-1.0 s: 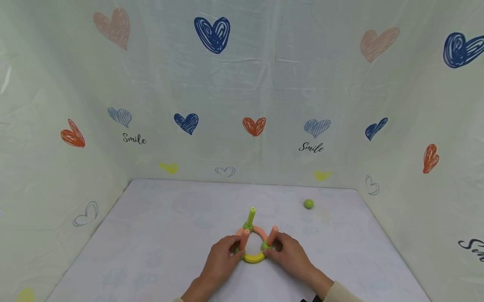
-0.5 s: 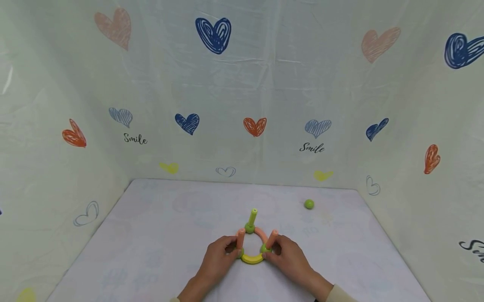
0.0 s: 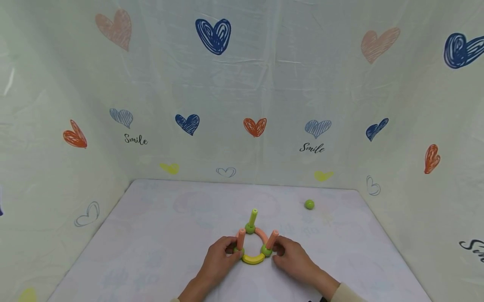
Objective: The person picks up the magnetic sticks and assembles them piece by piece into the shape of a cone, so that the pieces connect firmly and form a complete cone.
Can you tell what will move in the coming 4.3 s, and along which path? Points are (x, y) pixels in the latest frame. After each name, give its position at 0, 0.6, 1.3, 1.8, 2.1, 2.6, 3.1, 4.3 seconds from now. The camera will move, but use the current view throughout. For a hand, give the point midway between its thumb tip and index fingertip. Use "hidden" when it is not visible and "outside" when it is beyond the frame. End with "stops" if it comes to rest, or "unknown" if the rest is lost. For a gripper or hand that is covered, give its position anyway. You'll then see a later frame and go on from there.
green magnetic ball: (309, 205) (309, 205) (309, 205) (310, 203) (310, 204) (311, 205) (298, 201) (265, 202)
right hand: (270, 255) (294, 231) (312, 208) (310, 202) (309, 205) (309, 207) (296, 203) (262, 205)

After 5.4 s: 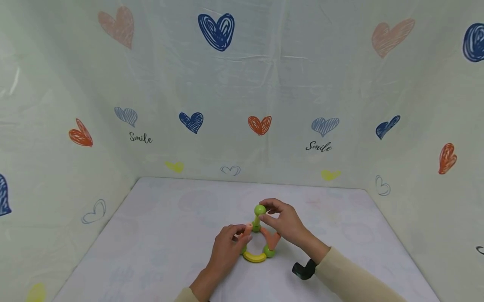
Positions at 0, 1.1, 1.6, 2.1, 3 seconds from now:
green magnetic ball: (260, 210) (255, 218) (254, 218) (255, 218) (259, 221)
left hand: (248, 234) (249, 233) (252, 225) (255, 217) (259, 221)
right hand: (256, 213) (251, 221) (255, 218) (274, 226) (261, 236)

